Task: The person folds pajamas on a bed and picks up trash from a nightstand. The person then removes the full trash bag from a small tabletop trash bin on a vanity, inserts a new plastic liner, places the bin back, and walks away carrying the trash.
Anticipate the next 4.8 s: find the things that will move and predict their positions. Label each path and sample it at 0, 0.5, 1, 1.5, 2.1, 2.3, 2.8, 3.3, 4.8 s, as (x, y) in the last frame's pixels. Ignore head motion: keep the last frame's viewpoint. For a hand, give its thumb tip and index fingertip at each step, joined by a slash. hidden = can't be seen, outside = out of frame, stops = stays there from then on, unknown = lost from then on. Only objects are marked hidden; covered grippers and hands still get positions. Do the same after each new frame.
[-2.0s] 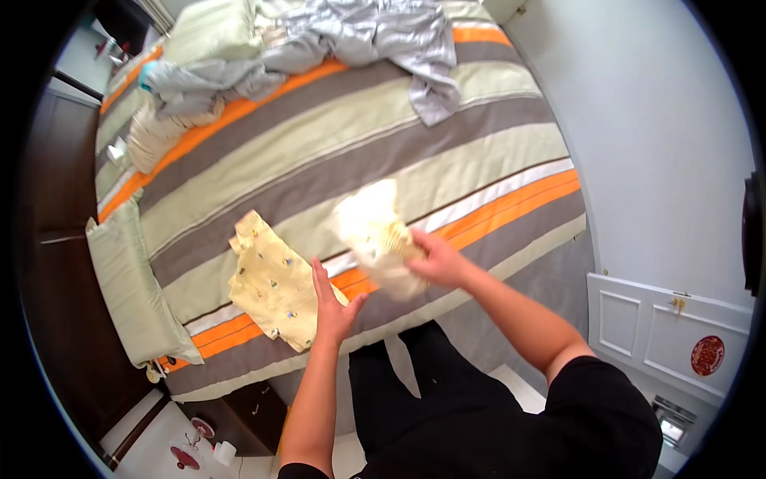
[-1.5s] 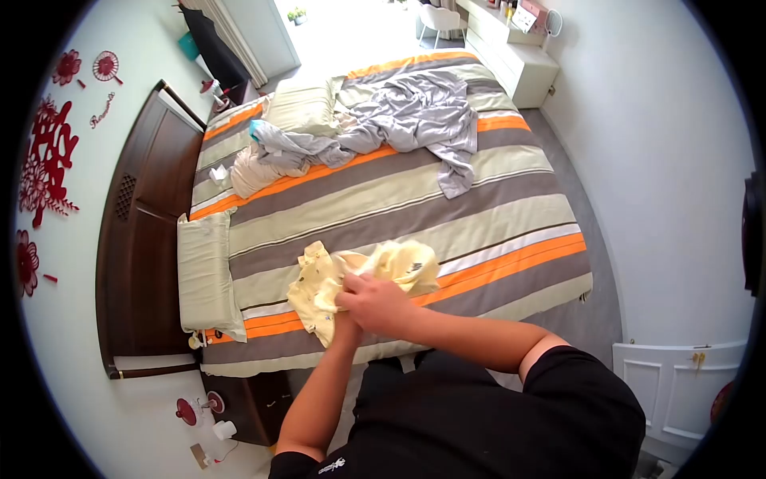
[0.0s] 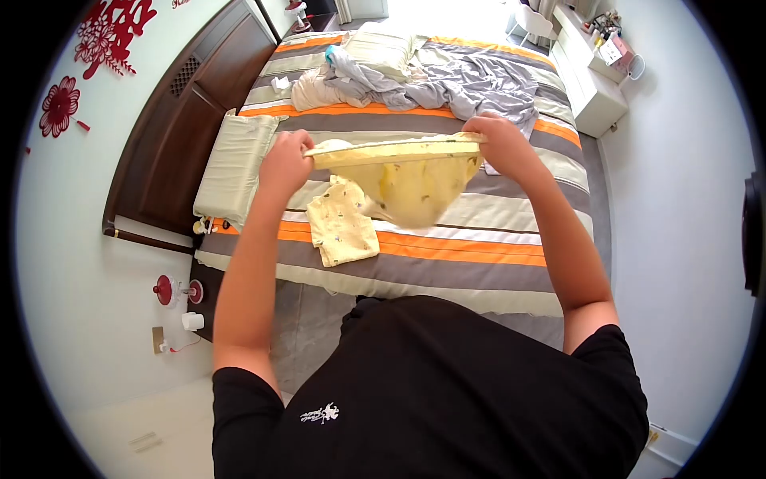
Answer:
yellow patterned pajama pants: (407, 177) (405, 165) (423, 180) (438, 159) (404, 203) (406, 222) (380, 181) (371, 244) (390, 226)
left hand: (311, 148)/(311, 142) (394, 123)/(393, 100) (345, 128)/(361, 118) (389, 81)/(396, 74) (402, 231)/(410, 222) (377, 223)/(387, 226) (279, 167)/(283, 177) (406, 224)/(401, 196) (344, 205)/(348, 191)
right hand: (484, 137)/(468, 129) (433, 107)/(411, 94) (483, 89)/(464, 85) (470, 107)/(456, 80) (413, 107)/(396, 98) (434, 139)/(417, 122) (450, 154)/(432, 144) (339, 230)/(318, 232) (403, 189)/(383, 179)

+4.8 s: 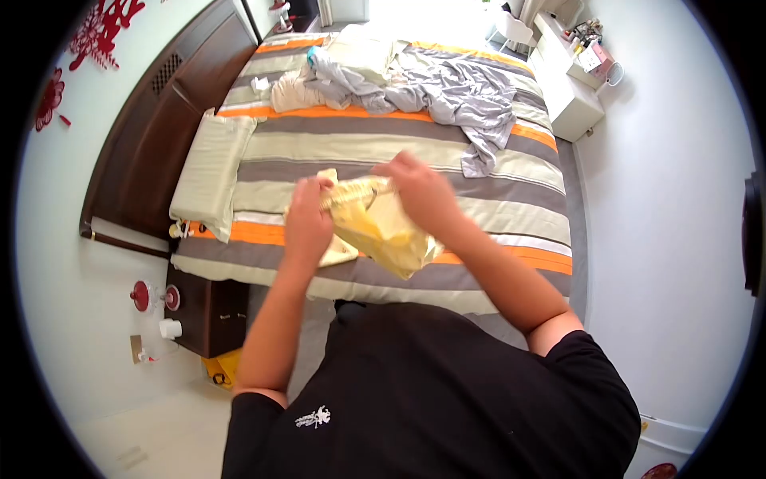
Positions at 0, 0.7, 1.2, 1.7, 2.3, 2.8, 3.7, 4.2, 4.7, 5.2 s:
yellow patterned pajama pants: (377, 225) (367, 218) (419, 199) (364, 295) (381, 196) (392, 179) (499, 309) (394, 292) (388, 258) (389, 253)
left hand: (331, 204)/(335, 190) (316, 201)/(322, 183) (371, 208)/(376, 197) (324, 358)/(342, 333) (382, 197)/(380, 186) (380, 212)/(374, 172) (413, 305)/(451, 266) (345, 214)/(355, 215) (314, 261)/(299, 218) (318, 237)/(321, 231)
right hand: (392, 188)/(372, 177) (423, 165)/(406, 161) (455, 136)/(440, 133) (474, 325)/(452, 313) (399, 197)/(387, 185) (409, 187)/(405, 158) (544, 273)/(489, 242) (396, 283)/(371, 267) (392, 274)/(372, 249) (380, 249)/(360, 234)

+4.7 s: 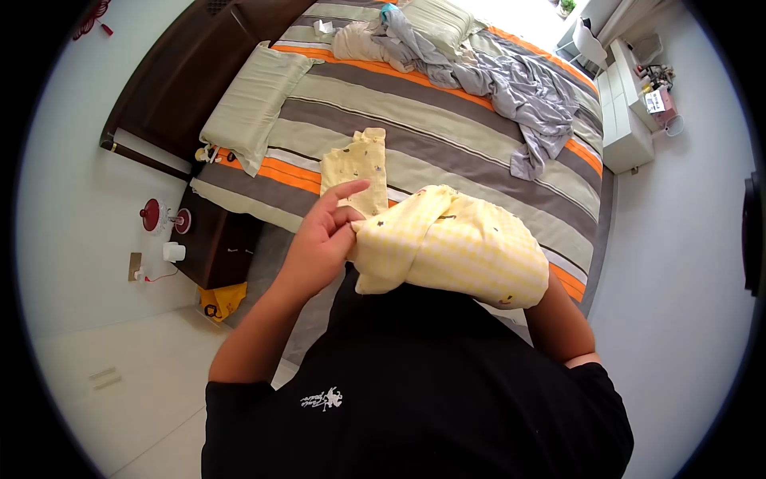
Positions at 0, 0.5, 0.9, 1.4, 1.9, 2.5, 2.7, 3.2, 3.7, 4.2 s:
yellow patterned pajama top: (356, 165) (356, 165) (356, 165) (356, 165) (356, 165) (356, 165) (362, 140) (381, 141) (479, 182) (475, 202)
yellow patterned pajama pants: (449, 245) (445, 238) (443, 241) (392, 212) (347, 173) (350, 165) (349, 164) (370, 149) (443, 196) (444, 229)
left hand: (370, 228)/(360, 176) (380, 202)/(383, 197) (375, 193)/(369, 187) (351, 222)/(350, 201) (318, 178)/(318, 167) (342, 186)/(334, 184) (340, 189)/(339, 192) (358, 177)/(363, 179) (432, 205)/(437, 197) (379, 225)/(379, 221)
right hand: (446, 263)/(432, 230) (439, 232)/(419, 210) (458, 230)/(434, 207) (441, 233)/(447, 208) (392, 179)/(398, 176) (372, 187)/(386, 185) (371, 194)/(375, 194) (396, 187)/(398, 187) (472, 239)/(476, 233) (464, 269)/(478, 264)

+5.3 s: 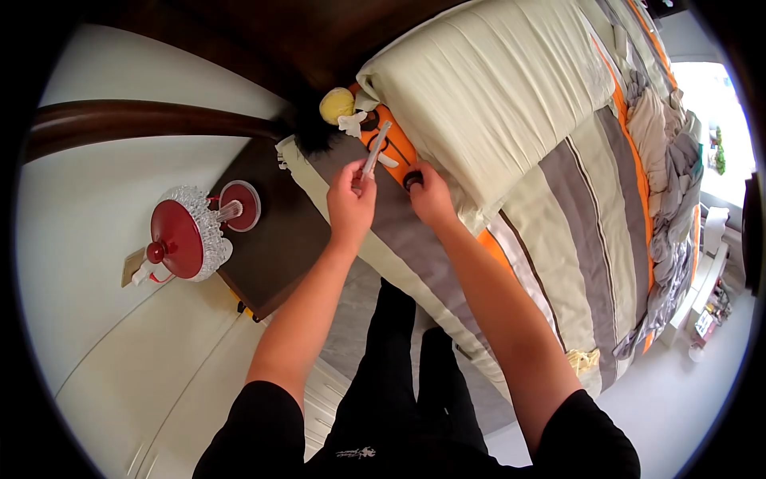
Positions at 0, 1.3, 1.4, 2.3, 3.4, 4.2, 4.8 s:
small white tube: (376, 150) (405, 169) (396, 159) (400, 152) (421, 214) (435, 192) (412, 190)
small black case: (413, 181) hidden hidden (375, 154) hidden (419, 202) (401, 219)
small round dark jar: (369, 121) (341, 180) (339, 184) hidden hidden (283, 245) (283, 245)
crumpled white tissue: (352, 122) (352, 122) (352, 122) (373, 149) (396, 210) (424, 170) (382, 188)
black fluffy hair accessory: (314, 132) (314, 132) (314, 132) (301, 119) (270, 166) stops
black hair tie: (376, 144) (376, 144) (376, 144) (376, 144) (376, 144) (380, 176) (293, 216)
left hand: (373, 172)/(369, 162) (361, 165)/(362, 148) (332, 194)/(333, 175) (326, 133)/(313, 114) (350, 116)/(352, 89) (384, 169)/(388, 165) (289, 210)/(287, 207)
right hand: (406, 183)/(409, 164) (388, 171)/(397, 163) (383, 163)/(394, 153) (383, 154)/(388, 148) (405, 214)/(408, 213) (433, 172)/(418, 167) (399, 187)/(390, 188)

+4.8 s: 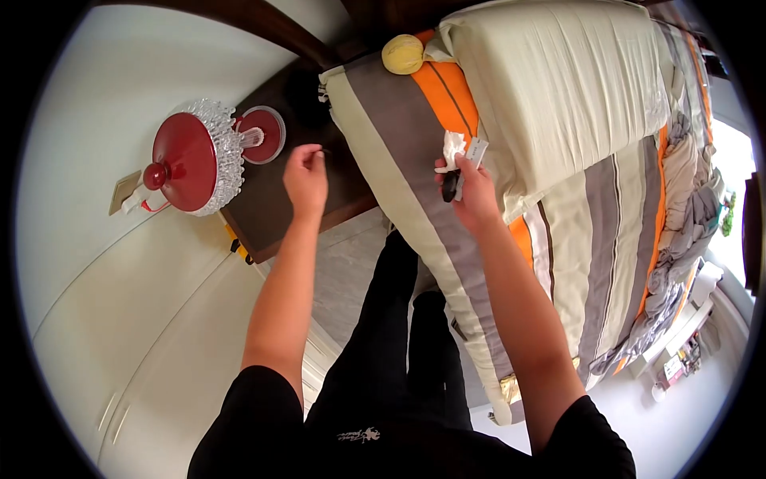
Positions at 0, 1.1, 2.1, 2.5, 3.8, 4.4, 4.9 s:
small white tube: (473, 158) (370, 194) (274, 177) (268, 175) hidden hidden hidden
small black case: (450, 186) (353, 218) (265, 189) (284, 191) hidden hidden hidden
crumpled white tissue: (452, 148) (351, 172) (449, 243) (463, 269) outside hidden hidden
black hair tie: (323, 156) (292, 157) (292, 157) (292, 157) hidden hidden hidden
left hand: (323, 149)/(321, 144) (364, 215)/(358, 200) (275, 182)/(252, 176) (272, 172)/(251, 163) outside outside (511, 478)/(514, 477)
right hand: (460, 151)/(448, 150) (363, 175)/(360, 170) (454, 244)/(453, 241) (467, 270)/(464, 263) outside (455, 469)/(453, 468) (441, 458)/(438, 457)

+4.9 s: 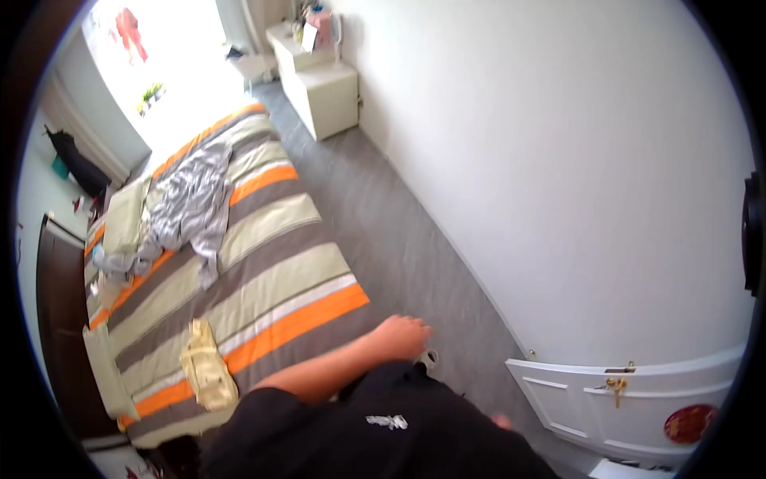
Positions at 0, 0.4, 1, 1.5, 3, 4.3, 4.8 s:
left hand: (426, 349)/(431, 333) (415, 234)/(415, 228) (348, 80)/(353, 80) (265, 67)/(265, 70) (281, 10)/(283, 11) (283, 14)/(292, 8) (279, 1)/outside
right hand: (487, 433)/(487, 435) (491, 174)/(488, 180) (458, 195)/(458, 200) (305, 48)/(309, 49) (285, 37)/(285, 38) (280, 40)/(281, 43) (280, 43)/(281, 45)

